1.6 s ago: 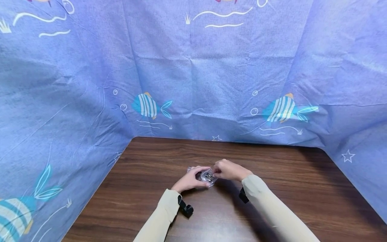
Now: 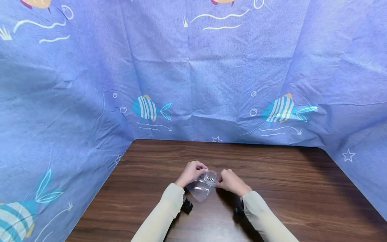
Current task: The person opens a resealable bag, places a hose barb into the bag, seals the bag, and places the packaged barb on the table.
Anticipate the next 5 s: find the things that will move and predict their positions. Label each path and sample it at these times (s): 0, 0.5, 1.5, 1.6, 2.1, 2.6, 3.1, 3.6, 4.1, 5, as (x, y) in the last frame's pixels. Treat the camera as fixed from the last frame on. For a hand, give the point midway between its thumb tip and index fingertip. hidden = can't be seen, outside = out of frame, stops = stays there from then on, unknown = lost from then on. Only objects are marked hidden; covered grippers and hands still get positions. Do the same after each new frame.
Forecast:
clear resealable plastic bag: (203, 185) (212, 184) (218, 172) stops
left hand: (208, 172) (208, 167) (210, 162) (210, 162) (210, 162) (214, 162) (215, 162) (216, 163) (217, 163) (219, 165)
right hand: (218, 187) (229, 176) (233, 166) (232, 166) (232, 163) (230, 164) (229, 163) (225, 164) stops

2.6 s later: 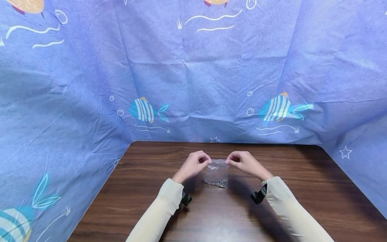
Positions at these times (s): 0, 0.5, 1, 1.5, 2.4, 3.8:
clear resealable plastic bag: (216, 173) (216, 173) (216, 174) (216, 174) (216, 175) (218, 183)

